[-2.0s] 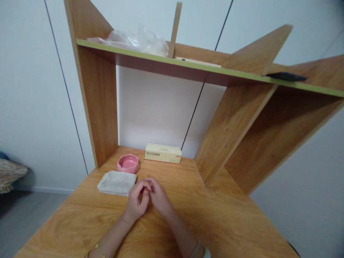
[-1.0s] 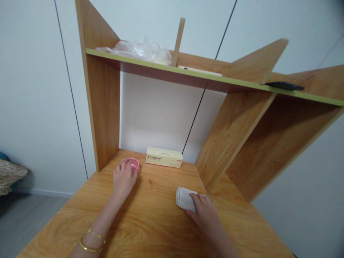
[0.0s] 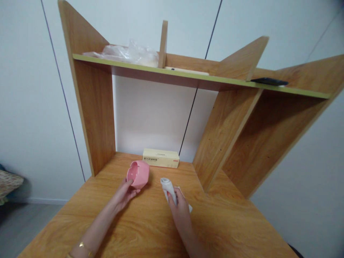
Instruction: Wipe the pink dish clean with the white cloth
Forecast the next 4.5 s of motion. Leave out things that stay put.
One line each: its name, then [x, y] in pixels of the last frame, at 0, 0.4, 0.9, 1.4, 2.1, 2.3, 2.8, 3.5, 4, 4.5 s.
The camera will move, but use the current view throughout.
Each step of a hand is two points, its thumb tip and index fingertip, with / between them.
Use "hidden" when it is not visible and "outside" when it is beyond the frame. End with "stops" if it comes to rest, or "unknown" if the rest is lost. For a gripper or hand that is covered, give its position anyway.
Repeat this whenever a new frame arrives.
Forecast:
pink faceted dish: [141, 181] [148, 185] [150, 189] [156, 189] [153, 190] [151, 188] [149, 188] [152, 191] [154, 190] [154, 193]
white cloth: [171, 193] [173, 195] [172, 197] [177, 203] [171, 198] [179, 196] [162, 193] [167, 202] [169, 192] [170, 194]
right hand: [169, 195]/[168, 193] [168, 196]/[167, 192] [165, 199]/[161, 190] [162, 202]/[157, 206] [169, 196]/[164, 194] [184, 186]/[181, 183] [158, 197]/[157, 192] [167, 189]/[173, 173] [164, 189]/[175, 176] [166, 189]/[175, 177]

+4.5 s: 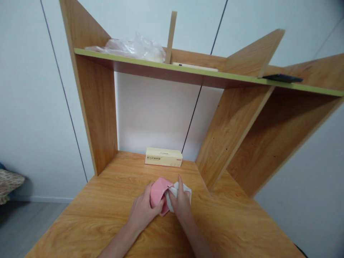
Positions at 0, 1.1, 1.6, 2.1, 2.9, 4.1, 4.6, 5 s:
pink faceted dish: [161, 194] [161, 192] [163, 196] [162, 186] [161, 193] [161, 190] [161, 191] [161, 194]

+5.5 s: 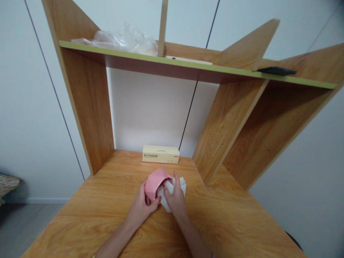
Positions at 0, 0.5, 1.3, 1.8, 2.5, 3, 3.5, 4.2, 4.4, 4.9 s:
pink faceted dish: [157, 183] [158, 191] [159, 190] [159, 185] [157, 191] [158, 183] [157, 192] [158, 185] [159, 188] [158, 191]
left hand: [158, 197]/[151, 180] [155, 205]/[154, 183] [157, 202]/[152, 182] [158, 199]/[148, 177] [156, 202]/[150, 181] [159, 200]/[150, 180] [156, 203]/[152, 181] [159, 201]/[152, 181] [158, 202]/[152, 182] [158, 204]/[151, 179]

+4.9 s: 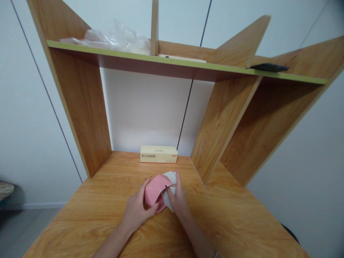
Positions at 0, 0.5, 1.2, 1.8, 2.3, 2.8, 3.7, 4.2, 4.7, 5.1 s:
pink faceted dish: [156, 191] [155, 188] [158, 186] [157, 195] [156, 185] [143, 181] [150, 180] [188, 181] stops
white cloth: [170, 188] [167, 193] [167, 193] [168, 189] [167, 195] [170, 194] [161, 239] [161, 239] [156, 237] [178, 233]
left hand: [157, 204]/[149, 180] [154, 201]/[148, 182] [159, 200]/[146, 177] [159, 207]/[152, 179] [158, 202]/[149, 181] [142, 183]/[142, 185] [141, 183]/[145, 185] [146, 187]/[150, 191] [148, 191]/[151, 194] [150, 194]/[152, 197]
right hand: [168, 186]/[175, 171] [166, 185]/[174, 170] [168, 185]/[173, 172] [168, 190]/[170, 171] [164, 186]/[173, 172] [170, 187]/[175, 173] [162, 178]/[158, 172] [198, 178]/[196, 178] [144, 257]/[144, 247] [208, 243]/[198, 237]

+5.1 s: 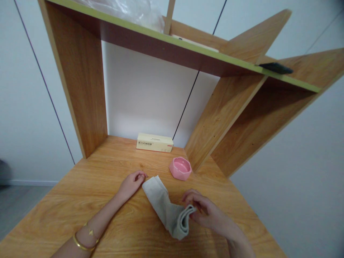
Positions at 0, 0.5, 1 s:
white cloth: [168, 209] [185, 221] [174, 205]
left hand: [145, 177]/[147, 180] [170, 215]/[180, 214] [161, 207]/[174, 213]
right hand: [194, 217]/[186, 213] [215, 244]/[215, 243] [179, 193]/[178, 190]

